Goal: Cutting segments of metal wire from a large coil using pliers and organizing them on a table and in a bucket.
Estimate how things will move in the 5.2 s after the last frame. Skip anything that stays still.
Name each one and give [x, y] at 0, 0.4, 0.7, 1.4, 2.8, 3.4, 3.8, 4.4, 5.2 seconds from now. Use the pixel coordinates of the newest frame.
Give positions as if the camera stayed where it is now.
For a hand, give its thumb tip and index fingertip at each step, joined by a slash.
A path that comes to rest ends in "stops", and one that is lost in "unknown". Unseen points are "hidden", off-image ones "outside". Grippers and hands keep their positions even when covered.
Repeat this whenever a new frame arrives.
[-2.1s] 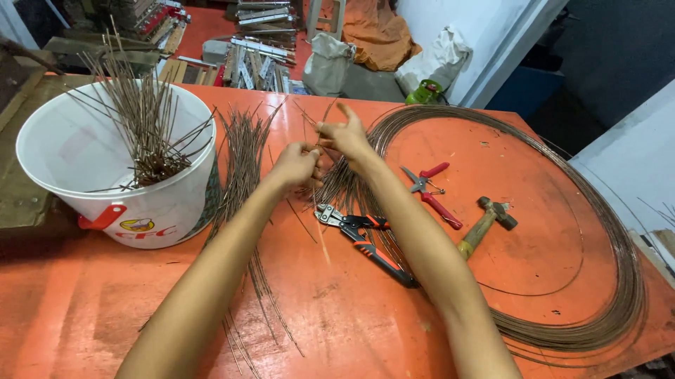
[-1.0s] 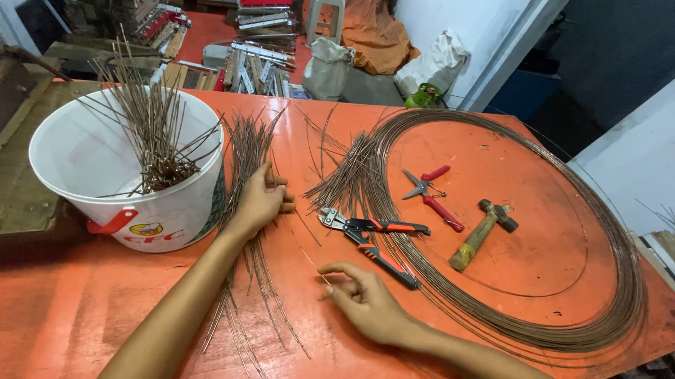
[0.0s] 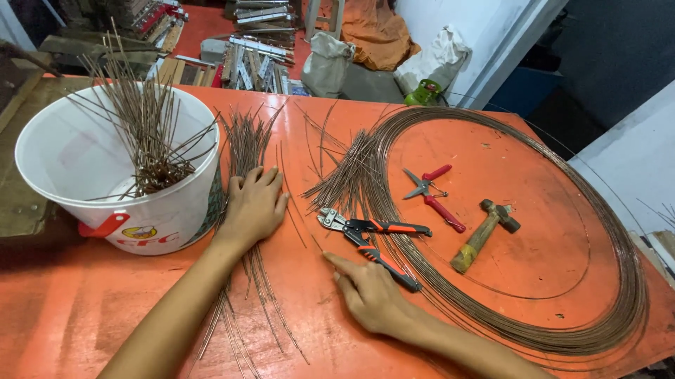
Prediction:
long copper wire strand: [319, 247] [318, 246] [318, 245] [316, 239] [306, 232] [313, 206] [318, 211] [315, 217] [309, 219]
left hand: [286, 193]/[281, 177] [285, 187]/[283, 166] [285, 185]/[282, 165] [288, 178]/[282, 161] [295, 184]/[284, 162] [289, 179]/[282, 164] [317, 220]/[331, 219] [313, 221]/[325, 222] [309, 221]/[313, 234]
right hand: [336, 274]/[325, 250] [338, 276]/[325, 253] [338, 274]/[325, 252] [334, 265]/[321, 242] [325, 261]/[313, 233] [331, 237]/[313, 209] [329, 236]/[318, 208] [325, 243]/[314, 214] [355, 256]/[378, 195]

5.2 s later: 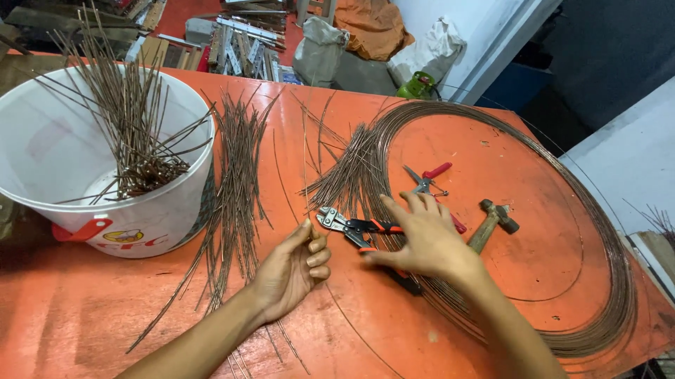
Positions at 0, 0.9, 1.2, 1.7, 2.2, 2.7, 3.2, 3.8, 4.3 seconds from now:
orange and black wire cutters: [365, 233] [381, 229] [374, 233] [370, 233] [366, 233] [361, 233] [360, 232] [376, 209] [370, 185]
long copper wire strand: [310, 221] [315, 223] [317, 224] stops
right hand: [359, 261]/[382, 195] [407, 244]/[376, 224] [395, 252]/[373, 222] [389, 250]/[366, 225] [370, 261]/[387, 249] [380, 248]/[388, 247] [381, 244]/[388, 242] [373, 237]/[393, 233] [354, 200]/[383, 185]

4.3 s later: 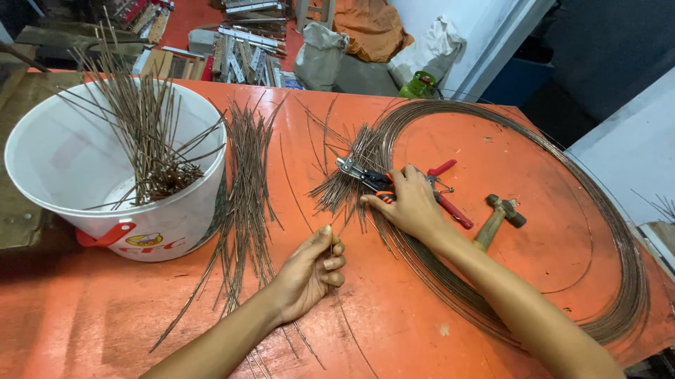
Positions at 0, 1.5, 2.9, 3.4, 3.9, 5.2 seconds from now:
long copper wire strand: [331, 226] [331, 215] [314, 216] [316, 219] [321, 229] [345, 222]
left hand: [329, 229]/[331, 242] [300, 208]/[295, 181] [300, 209]/[299, 187] [302, 206]/[299, 188] [317, 211]/[298, 188] [348, 224]/[360, 231]
right hand: [363, 198]/[390, 182] [336, 235]/[324, 220] [324, 234]/[312, 222] [327, 232]/[311, 219] [335, 245]/[323, 240] [369, 224]/[348, 223]

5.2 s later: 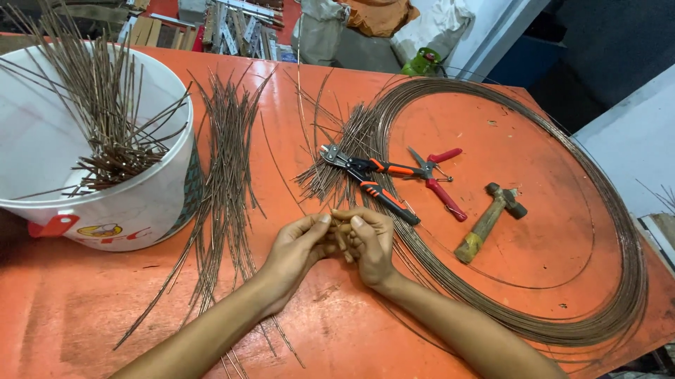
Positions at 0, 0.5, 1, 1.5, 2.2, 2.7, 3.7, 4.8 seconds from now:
orange and black wire cutters: [369, 176] [369, 176] [369, 176] [373, 172] [381, 213] [370, 218] [370, 222] [361, 221]
long copper wire strand: [329, 215] [329, 222] [322, 221] [318, 216] [320, 213] [318, 217] [320, 222] [315, 225]
left hand: [332, 217]/[345, 225] [330, 220]/[342, 230] [323, 221]/[329, 234] [318, 217]/[325, 227] [321, 215]/[324, 227] [321, 221]/[321, 228] stops
right hand: [355, 217]/[333, 214] [352, 220]/[335, 200] [332, 200]/[348, 168] [394, 195]/[390, 182] [413, 232]/[381, 224] [400, 233]/[366, 218] [378, 235]/[391, 234] [381, 232]/[383, 231]

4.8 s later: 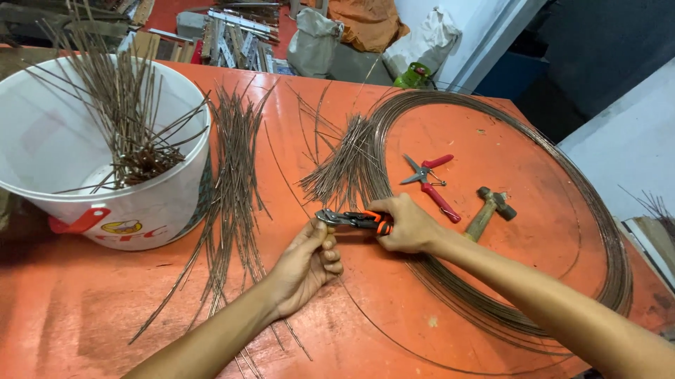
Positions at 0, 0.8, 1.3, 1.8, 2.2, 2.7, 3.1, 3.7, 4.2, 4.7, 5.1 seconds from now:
orange and black wire cutters: [364, 220] [375, 189] [389, 177] [371, 178] [376, 185] stops
long copper wire strand: [321, 224] [318, 220] [320, 219] [317, 221] [307, 203] [327, 237] [341, 246] [307, 234] [326, 260] [351, 268] [319, 269]
left hand: [325, 226]/[324, 229] [324, 223]/[328, 228] [323, 222]/[327, 227] [323, 224]/[327, 229] [306, 208]/[312, 207] [289, 197]/[297, 207] [315, 219]/[315, 195] [294, 196]/[289, 172] [302, 205]/[289, 182] [325, 231]/[307, 203] [300, 203]/[295, 178]
right hand: [382, 231]/[384, 230] [371, 212]/[383, 210] [374, 189]/[391, 173] [355, 192]/[377, 169] [360, 283]/[343, 256] [380, 276]/[355, 261] [365, 274]/[345, 260] [311, 245]/[303, 225] [367, 308]/[346, 292] [404, 313]/[379, 302] [358, 326]/[332, 293]

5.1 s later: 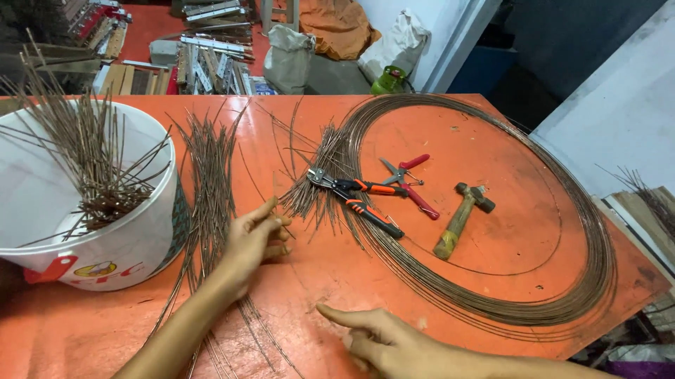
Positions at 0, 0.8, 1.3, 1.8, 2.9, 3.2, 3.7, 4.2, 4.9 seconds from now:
long copper wire strand: [302, 284] [299, 225] [297, 223] [295, 227] [293, 228] [284, 222] [278, 222] [275, 225] [272, 224]
right hand: [345, 337]/[317, 307] [320, 247]/[301, 222] [310, 252]/[299, 221] [314, 264]/[299, 226] [308, 255]/[296, 229] [304, 247]/[287, 227] [297, 248]/[282, 228] [295, 250]/[276, 229] [291, 246]/[276, 231]

